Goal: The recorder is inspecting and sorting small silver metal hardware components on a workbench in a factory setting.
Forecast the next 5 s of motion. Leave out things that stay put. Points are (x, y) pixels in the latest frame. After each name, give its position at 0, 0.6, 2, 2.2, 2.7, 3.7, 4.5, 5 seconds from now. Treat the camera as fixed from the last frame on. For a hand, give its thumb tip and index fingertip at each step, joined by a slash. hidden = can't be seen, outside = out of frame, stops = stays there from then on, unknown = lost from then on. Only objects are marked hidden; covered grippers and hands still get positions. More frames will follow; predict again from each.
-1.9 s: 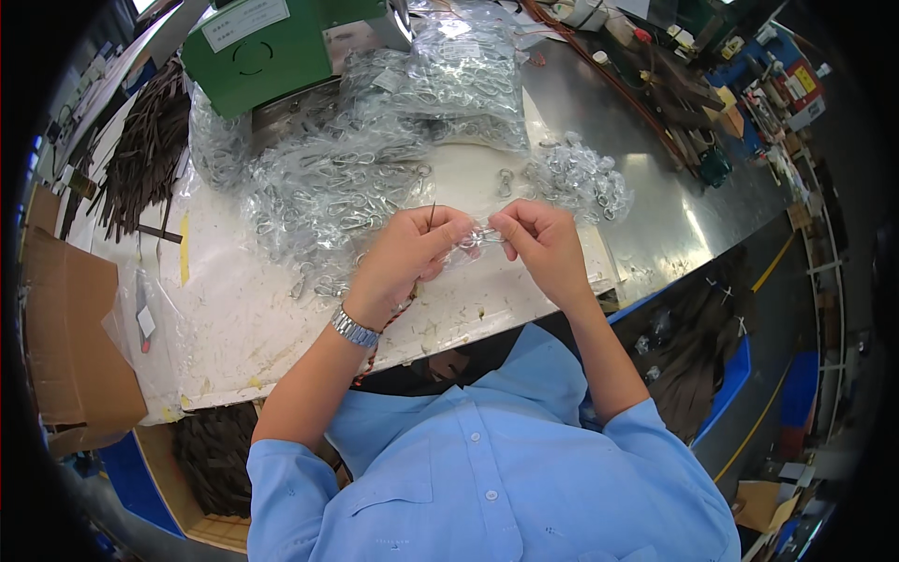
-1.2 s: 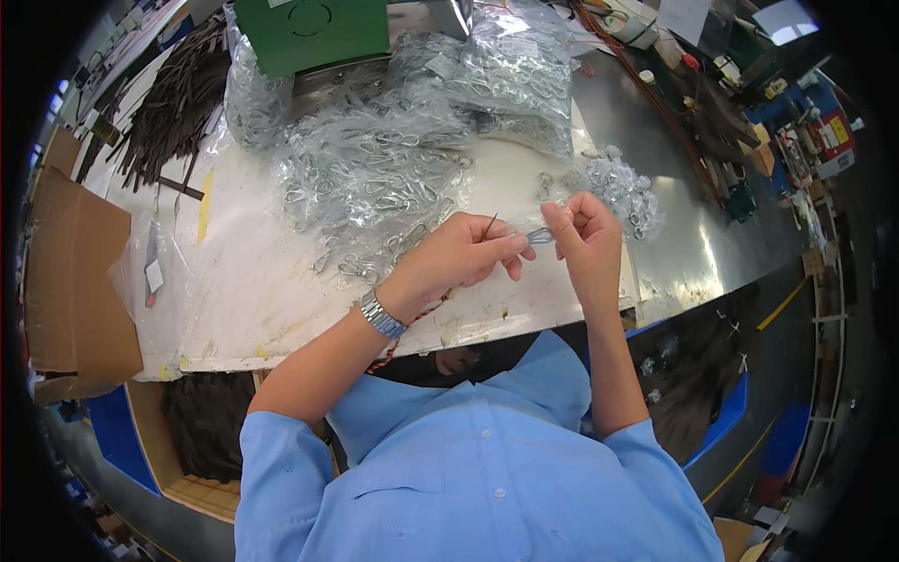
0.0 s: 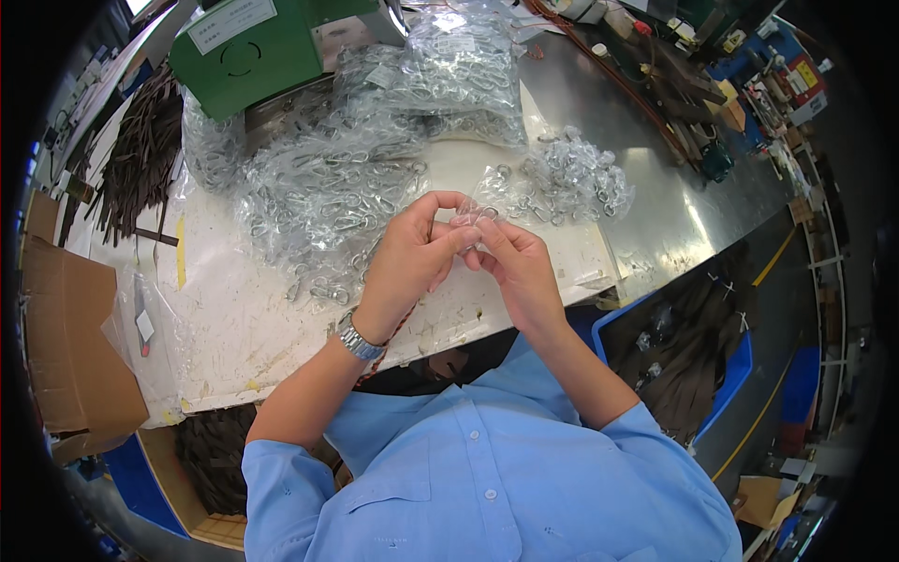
thin metal pick with braided cord: hidden hidden hidden hidden hidden (374, 150) (415, 196) (403, 226)
silver snap hook in plastic sleeve: (479, 222) (476, 260) (479, 239) (479, 239) (480, 244) hidden hidden hidden
silver snap hook in plastic sleeve: hidden hidden hidden hidden hidden (412, 276) (432, 261) (450, 252)
left hand: (472, 231)/(470, 211) (471, 234)/(475, 238) (465, 248)/(488, 227) (458, 245)/(482, 229) (470, 249)/(492, 239) (383, 167)/(407, 155) (412, 207)/(424, 205) (426, 222)/(423, 207)
right hand: (489, 219)/(463, 223) (481, 245)/(464, 269) (488, 245)/(476, 263) (489, 246)/(475, 261) (484, 253)/(477, 273) (555, 181)/(567, 159) (451, 271)/(458, 255) (464, 260)/(471, 253)

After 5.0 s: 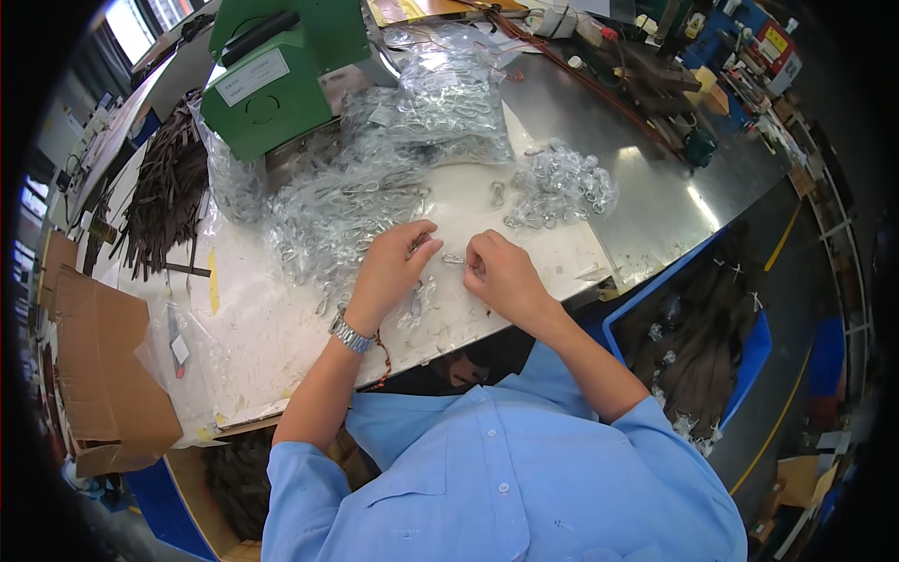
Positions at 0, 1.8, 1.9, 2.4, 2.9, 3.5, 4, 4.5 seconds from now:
thin metal pick with braided cord: (416, 243) (449, 226) (456, 231) (468, 234) (446, 230) (463, 241) hidden hidden
silver snap hook in plastic sleeve: (458, 260) (492, 249) (493, 254) (493, 262) (500, 242) (495, 234) (478, 233) (488, 254)
left hand: (436, 238)/(432, 225) (470, 233)/(468, 245) (477, 241)/(470, 252) (482, 245)/(470, 255) (477, 230)/(478, 232) (489, 242)/(501, 245) (481, 242)/(483, 231) (482, 243)/(491, 242)
right hand: (472, 268)/(478, 261) (499, 257)/(495, 256) (498, 265)/(491, 263) (489, 268)/(489, 283) (501, 233)/(487, 246) (518, 204)/(480, 202) (496, 226)/(473, 223) (495, 248)/(482, 272)

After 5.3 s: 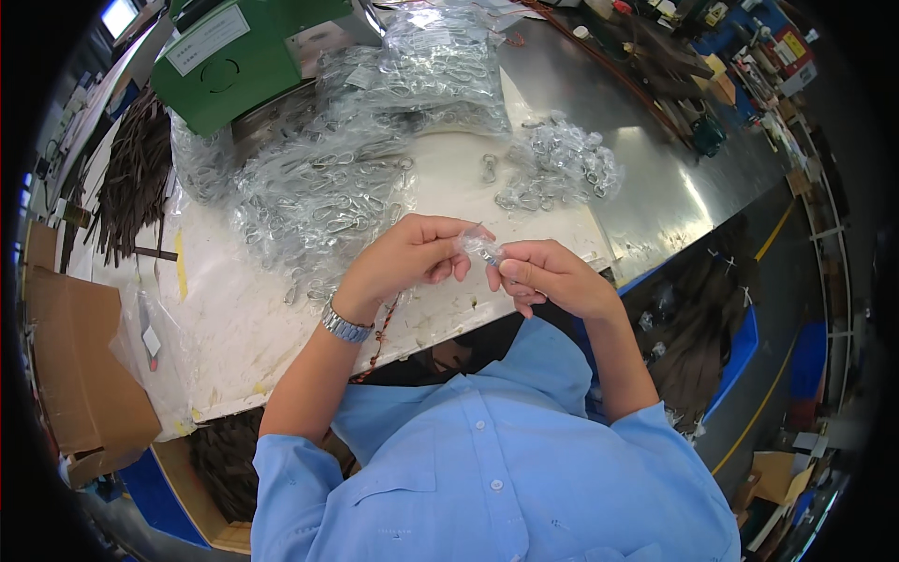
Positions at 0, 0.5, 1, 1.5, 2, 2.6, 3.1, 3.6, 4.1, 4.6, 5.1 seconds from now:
thin metal pick with braided cord: hidden hidden (381, 159) (382, 164) (442, 208) (427, 193) (433, 199) (443, 214) (427, 205) (418, 199) (417, 202)
silver snap hook in plastic sleeve: hidden hidden hidden (444, 259) (468, 237) (468, 233) (489, 211) (471, 221) (479, 208) stops
left hand: (460, 238)/(480, 226) (474, 246)/(496, 232) (384, 165)/(406, 165) (385, 162)/(407, 167) (440, 230)/(446, 208) (448, 210)/(447, 215) (452, 197)/(462, 217) (473, 226)/(483, 231) (462, 215)/(470, 220) (454, 204)/(467, 202) (452, 205)/(468, 204)
right hand: (502, 261)/(497, 287) (486, 244)/(480, 267) (483, 202)/(496, 182) (458, 245)/(464, 234) (482, 248)/(482, 235) (466, 241)/(457, 232) (514, 196)/(498, 214) (488, 202)/(466, 206) (526, 184)/(491, 194) (521, 187)/(486, 194) (518, 189)/(487, 193)

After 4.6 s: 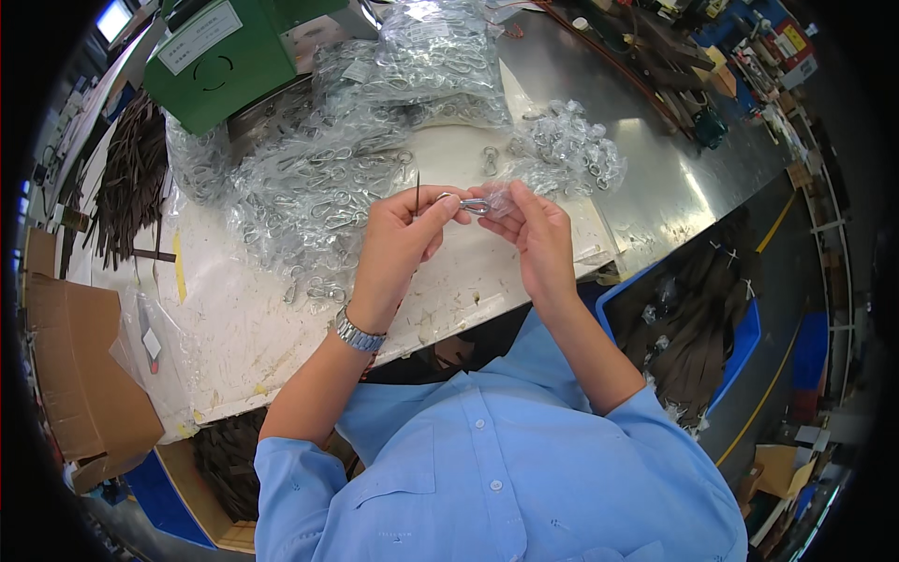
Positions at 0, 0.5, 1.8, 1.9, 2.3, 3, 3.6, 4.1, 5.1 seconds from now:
thin metal pick with braided cord: (417, 194) (416, 197) (416, 200) (415, 201) (426, 209) (427, 203) (449, 198) (466, 194) (422, 210)
silver snap hook in plastic sleeve: (479, 205) (477, 205) (464, 203) (463, 204) (474, 213) (468, 233) (477, 225) (468, 204) hidden
left hand: (454, 198)/(467, 195) (452, 199)/(468, 198) (448, 201)/(453, 202) (448, 201)/(452, 203) (463, 216)/(459, 228) (467, 213)/(472, 214) (471, 238)/(495, 221) (452, 213)/(471, 205) (446, 205)/(444, 202)
right hand: (522, 180)/(486, 187) (519, 181)/(487, 186) (512, 183)/(475, 186) (504, 187)/(470, 190) (500, 197)/(466, 190) (462, 248)/(461, 267) (489, 237)/(476, 219) (477, 221)/(465, 200) (474, 222)/(480, 219)

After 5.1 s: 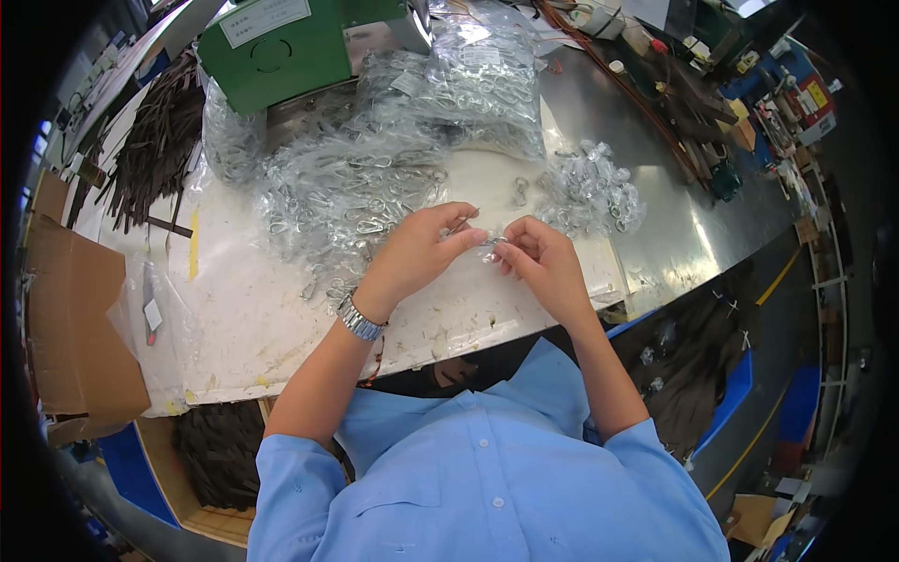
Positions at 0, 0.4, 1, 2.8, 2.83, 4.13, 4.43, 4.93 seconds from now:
thin metal pick with braided cord: (451, 229) (467, 220) (467, 217) (486, 236) (485, 239) (473, 221) (473, 226) (469, 209)
silver snap hook in plastic sleeve: (493, 244) (496, 243) (491, 256) (520, 228) (514, 229) (506, 254) (499, 270) (496, 265)
left hand: (475, 228)/(472, 224) (484, 239)/(477, 251) (484, 236)/(477, 248) (505, 239)/(501, 259) (507, 245)/(503, 264) (495, 236)/(499, 242) (496, 247)/(492, 248) (466, 217)/(488, 217)
right hand: (498, 247)/(504, 245) (507, 237)/(510, 224) (498, 262)/(497, 259) (541, 204)/(513, 201) (533, 207)/(505, 205) (523, 244)/(500, 267) (506, 260)/(486, 274) (504, 273)/(498, 293)

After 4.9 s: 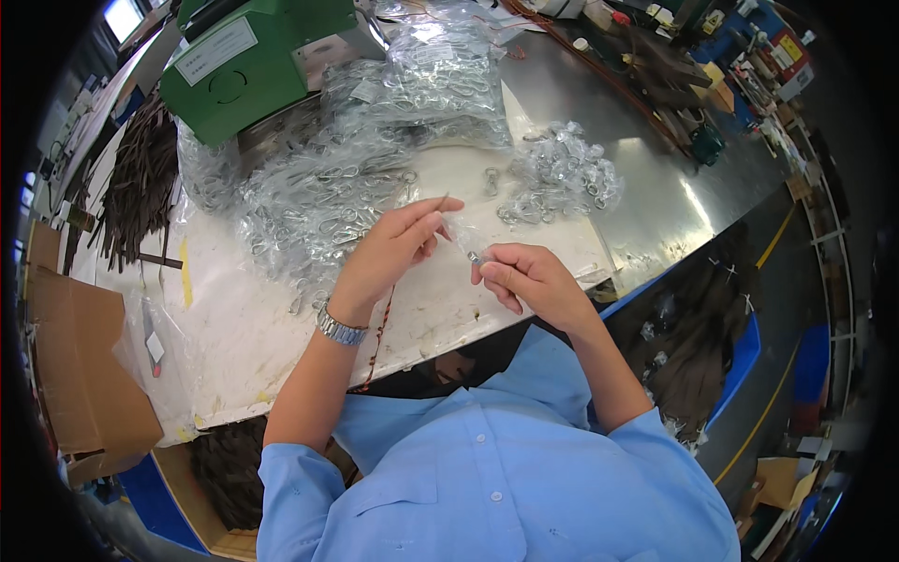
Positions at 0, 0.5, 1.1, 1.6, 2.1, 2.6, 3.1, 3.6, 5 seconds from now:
thin metal pick with braided cord: (441, 205) hidden hidden (351, 164) (399, 179) (438, 212) (422, 204) (423, 209) (452, 225)
silver snap hook in plastic sleeve: hidden hidden hidden hidden (460, 235) (464, 236) (472, 224) (475, 216) (496, 219)
left hand: (439, 213)/(462, 211) (468, 259)/(492, 235) (470, 253)/(487, 233) (364, 169)/(385, 165) (403, 186)/(412, 179) (444, 227)/(439, 222) (444, 202)/(434, 222) (455, 212)/(460, 224) (483, 237)/(484, 248)
right hand: (483, 265)/(480, 285) (487, 253)/(490, 275) (484, 255)/(487, 282) (454, 227)/(456, 194) (460, 255)/(463, 236) (469, 242)/(472, 227) (487, 213)/(478, 217) (489, 203)/(483, 203) (503, 190)/(501, 211)

